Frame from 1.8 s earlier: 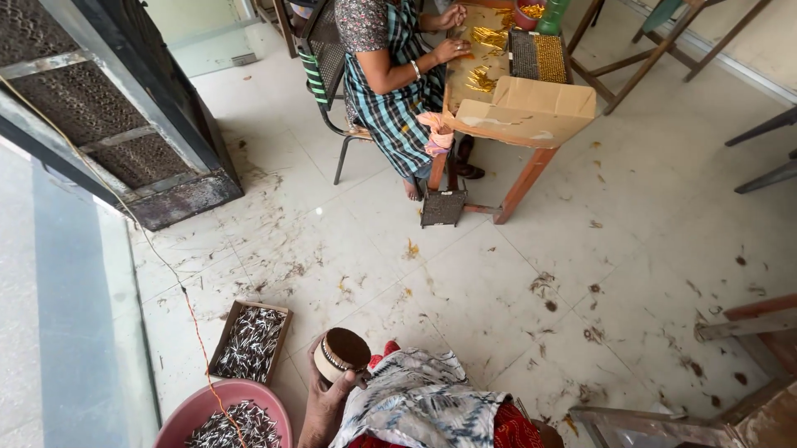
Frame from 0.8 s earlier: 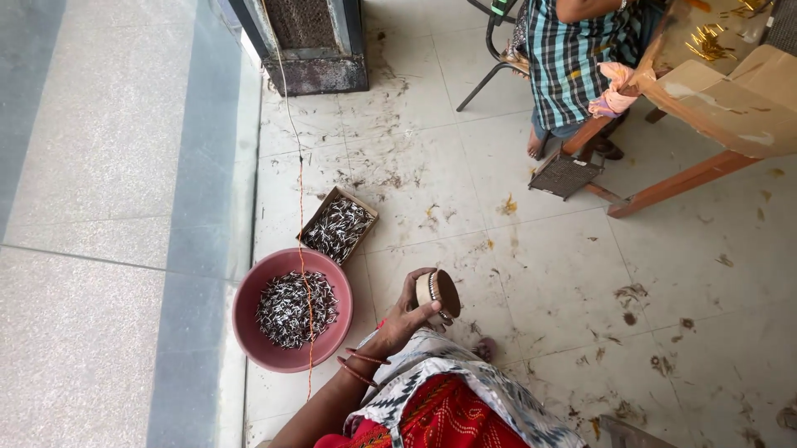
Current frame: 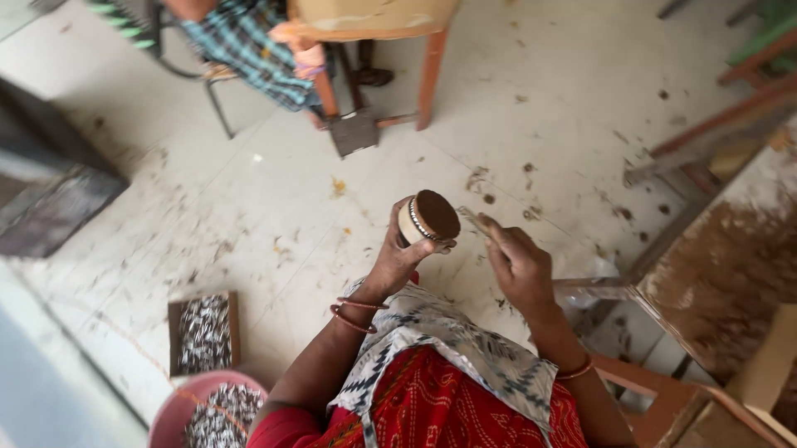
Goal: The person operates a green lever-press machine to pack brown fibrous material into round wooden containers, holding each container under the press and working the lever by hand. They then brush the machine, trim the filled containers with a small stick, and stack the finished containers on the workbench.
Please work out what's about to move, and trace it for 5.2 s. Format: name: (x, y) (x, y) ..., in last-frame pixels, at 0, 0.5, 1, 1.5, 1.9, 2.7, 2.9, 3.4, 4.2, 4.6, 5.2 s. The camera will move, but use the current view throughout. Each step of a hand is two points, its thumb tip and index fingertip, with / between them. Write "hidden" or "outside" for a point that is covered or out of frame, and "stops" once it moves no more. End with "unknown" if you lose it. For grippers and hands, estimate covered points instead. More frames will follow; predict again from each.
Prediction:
round container filled with brown fibre: (428, 219) (553, 202) (609, 183) (631, 168) (651, 130) (655, 128) (649, 130) (633, 87) (621, 49) (671, 37) outside
small wooden stick: (473, 220) (564, 203) (621, 199) (646, 173) (664, 154) (666, 138) (663, 136) (652, 103) (632, 56) (692, 60) outside
left hand: (430, 244)/(422, 198) (548, 217)/(558, 184) (617, 199)/(613, 170) (645, 176)/(637, 153) (670, 138)/(648, 117) (678, 130)/(657, 111) (669, 130)/(646, 118) (656, 95)/(630, 65) (626, 36)/(632, 37) (675, 30)/(687, 27) outside
right hand: (491, 241)/(488, 215) (578, 231)/(592, 203) (634, 228)/(647, 205) (633, 188)/(644, 160) (661, 172)/(676, 149) (666, 156)/(677, 129) (661, 146)/(670, 119) (665, 121)/(676, 93) (630, 81)/(655, 43) (689, 82)/(722, 54) (789, 124)/outside

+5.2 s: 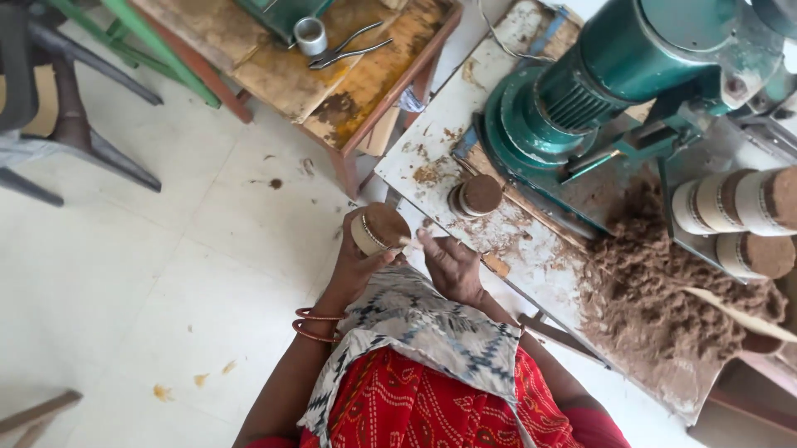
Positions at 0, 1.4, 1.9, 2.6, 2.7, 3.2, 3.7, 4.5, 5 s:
round container filled with brown fibre: (380, 230) (546, 275) (637, 320) (777, 256) stops
small wooden stick: (411, 243) (576, 307) (652, 332) (612, 352) (617, 344) (586, 303) (593, 253) (587, 273) (599, 278)
round container filled with brown fibre: (479, 195) (479, 195) (479, 195) (479, 195) (479, 195) (476, 197) (556, 249) (580, 269) (580, 269)
left hand: (391, 253)/(375, 212) (560, 296)/(563, 257) (653, 353)/(672, 308) (784, 294)/outside (740, 321)/outside (493, 220)/(486, 162) (559, 267)/(587, 222) (605, 286)/(605, 268) (604, 284)/(600, 264)
right hand: (431, 245)/(426, 223) (575, 325)/(601, 310) (625, 349)/(657, 341) (594, 357)/(611, 354) (590, 356)/(605, 351) (565, 317)/(574, 307) (589, 283)/(604, 265) (583, 298)/(605, 285) (584, 302)/(615, 285)

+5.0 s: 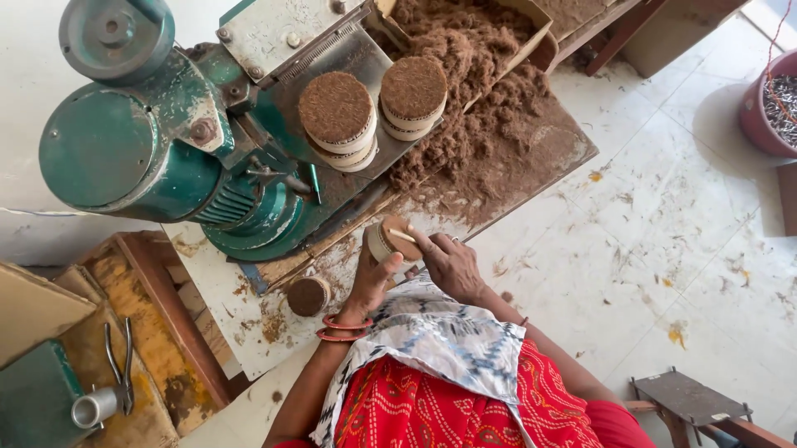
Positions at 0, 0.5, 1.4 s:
small wooden stick: (402, 235) (400, 244) (427, 207)
right hand: (425, 254)/(412, 226) (424, 256)/(413, 231) (439, 232)/(436, 208)

